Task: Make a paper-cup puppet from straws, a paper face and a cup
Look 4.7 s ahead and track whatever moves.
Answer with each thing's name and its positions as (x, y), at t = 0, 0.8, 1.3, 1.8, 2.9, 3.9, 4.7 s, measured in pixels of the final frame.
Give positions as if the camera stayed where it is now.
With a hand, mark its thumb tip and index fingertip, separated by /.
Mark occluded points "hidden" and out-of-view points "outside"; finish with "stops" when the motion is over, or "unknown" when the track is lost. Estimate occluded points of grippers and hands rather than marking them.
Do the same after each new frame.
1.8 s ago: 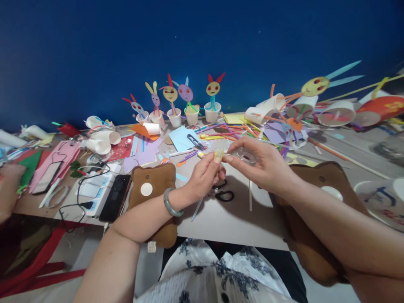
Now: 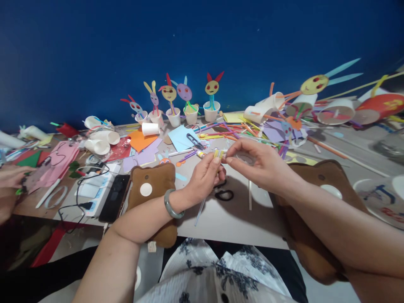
yellow and blue straw bundle: (209, 180) (215, 179) (215, 179) (212, 177) (206, 172) (201, 175) (204, 175)
clear tape roll: (243, 157) (242, 153) (242, 152) (238, 153) (227, 153) (225, 156) (232, 154)
left hand: (220, 155)/(223, 164) (226, 156)/(227, 163) (224, 151)/(225, 162) (222, 152)/(218, 159) (217, 144)/(214, 155) (216, 145)/(209, 153) (216, 145)/(209, 154)
right hand: (225, 157)/(229, 157) (222, 153)/(224, 155) (223, 152)/(227, 155) (223, 155)/(221, 155) (219, 158)/(232, 152) (217, 165)/(231, 163) (222, 154)/(226, 152)

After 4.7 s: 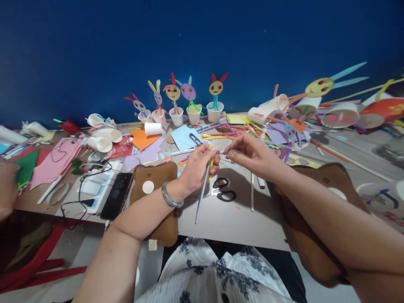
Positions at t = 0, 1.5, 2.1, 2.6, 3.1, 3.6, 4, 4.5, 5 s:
yellow and blue straw bundle: (207, 175) (215, 177) (216, 179) (215, 179) (215, 176) (217, 180) (218, 182) (216, 179) (212, 179)
clear tape roll: (235, 155) (242, 153) (247, 156) stops
left hand: (221, 145)/(212, 154) (225, 151)/(219, 152) (234, 158)/(226, 154) (231, 154)/(225, 156) (229, 153)/(226, 155) (235, 156)/(226, 161) (236, 159)/(226, 159) (236, 162)/(224, 156) (232, 161)/(222, 156)
right hand: (226, 154)/(230, 152) (225, 153)/(226, 154) (227, 155)/(233, 155) (225, 159)/(234, 152) (226, 157)/(233, 156) (228, 161)/(233, 161) (227, 160)/(230, 159) (230, 160)/(234, 155) (232, 159)/(232, 156)

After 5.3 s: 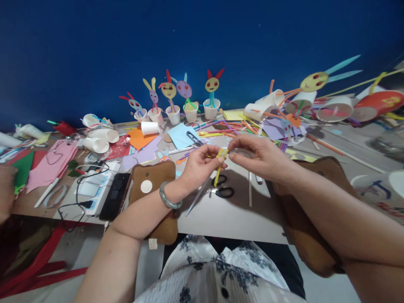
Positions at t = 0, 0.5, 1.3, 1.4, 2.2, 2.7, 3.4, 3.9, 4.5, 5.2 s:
yellow and blue straw bundle: (211, 176) (216, 180) (211, 183) (211, 184) (209, 174) (208, 169) (208, 165) (215, 163) (223, 168) (233, 173)
clear tape roll: (242, 154) (241, 155) (232, 159) (231, 159) (228, 155) (210, 149) (205, 138) (204, 138) (209, 144) (213, 149)
black-handled scissors: (216, 188) (216, 188) (216, 188) (216, 188) (216, 188) (215, 186) (246, 152) (227, 162) (230, 167) (234, 164)
left hand: (231, 158)/(221, 153) (233, 156)/(223, 155) (225, 157)/(217, 158) (226, 157)/(217, 159) (208, 142)/(205, 146) (203, 139)/(199, 143) (199, 139)/(196, 142) (199, 139)/(194, 143) (204, 142)/(199, 146) (210, 145)/(206, 148)
right hand: (229, 155)/(230, 153) (228, 156)/(229, 154) (222, 169)/(220, 159) (222, 167)/(220, 158) (221, 161)/(230, 156) (225, 185)/(222, 183) (252, 149)/(262, 152) (227, 169)/(232, 172) (232, 168)/(235, 181) (236, 167)/(231, 179)

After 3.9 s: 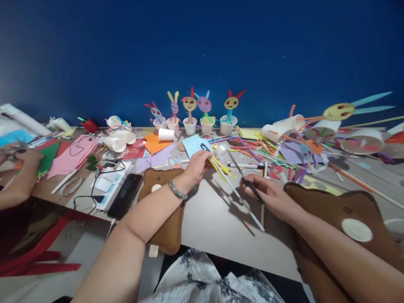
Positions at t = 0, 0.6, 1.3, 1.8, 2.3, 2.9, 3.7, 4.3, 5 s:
yellow and blue straw bundle: (229, 179) (237, 186) (246, 192) (249, 193) (256, 193) (258, 194) (259, 196) (257, 194) (256, 212)
clear tape roll: (219, 152) (225, 159) (228, 165) (231, 160) (237, 157) (238, 158) (240, 159) (233, 156) (244, 165)
black-handled scissors: (245, 181) (247, 186) (251, 184) (257, 182) (260, 183) (257, 184) (257, 184) (271, 171) (254, 192)
left hand: (215, 153)/(209, 156) (219, 156)/(214, 160) (225, 160)/(221, 163) (227, 159)/(224, 162) (230, 161)/(224, 165) (235, 163)/(227, 167) (237, 163)/(229, 167) (231, 159)/(225, 162) (242, 172)/(231, 176)
right hand: (241, 187)/(246, 191) (246, 187)/(248, 201) (252, 186)/(243, 198) (263, 182)/(256, 196) (266, 185)/(249, 199) (263, 187)/(248, 202) (262, 191)/(256, 201) (272, 177)/(264, 187) (245, 189)/(253, 190)

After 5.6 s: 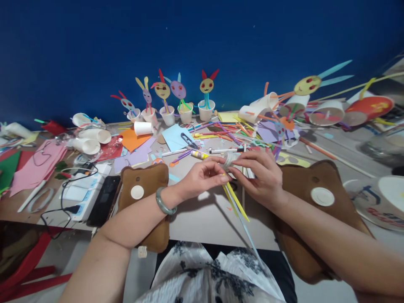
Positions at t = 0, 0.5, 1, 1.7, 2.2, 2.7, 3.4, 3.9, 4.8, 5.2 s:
yellow and blue straw bundle: (238, 210) (237, 208) (234, 213) (237, 211) (237, 215) (236, 214) (238, 193) (232, 186) (233, 183) (228, 187)
clear tape roll: (231, 159) (233, 162) (231, 165) (232, 164) (231, 165) (229, 162) (235, 151) (224, 137) stops
left hand: (232, 178)/(224, 180) (236, 184)/(229, 185) (235, 190)/(229, 189) (234, 182)/(224, 184) (231, 179)/(222, 180) (225, 170)/(217, 173) (221, 162)/(215, 167) (220, 159)/(215, 162) (221, 159)/(215, 161) (216, 156)/(213, 160)
right hand: (231, 167)/(232, 165) (236, 163)/(238, 168) (237, 158)/(242, 164) (241, 151)/(239, 159) (240, 156)/(236, 157) (241, 162)/(234, 159) (236, 149)/(244, 148) (221, 178)/(222, 177) (217, 179)/(223, 182) (218, 181)/(224, 192)

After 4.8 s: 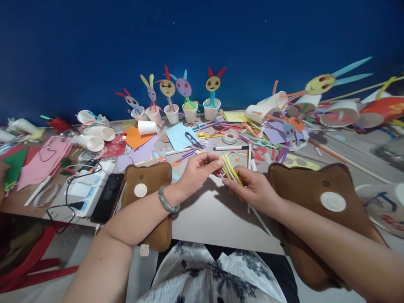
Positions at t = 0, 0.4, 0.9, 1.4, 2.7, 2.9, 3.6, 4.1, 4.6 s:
yellow and blue straw bundle: (239, 184) (234, 189) (230, 190) (229, 192) (225, 192) (226, 191) (224, 187) (223, 183) (222, 175)
left hand: (227, 159)/(220, 162) (223, 156)/(218, 161) (224, 158)/(217, 163) (224, 158)/(223, 165) (226, 158)/(220, 164) (223, 156)/(221, 163) (226, 160)/(219, 165) (229, 168)/(218, 169) (228, 166)/(220, 167)
right hand: (222, 180)/(228, 183) (223, 182)/(229, 193) (221, 184)/(226, 192) (221, 182)/(225, 190) (219, 178)/(223, 185) (220, 175)/(223, 181) (219, 178)/(223, 181) (220, 175)/(224, 179) (217, 180)/(222, 183)

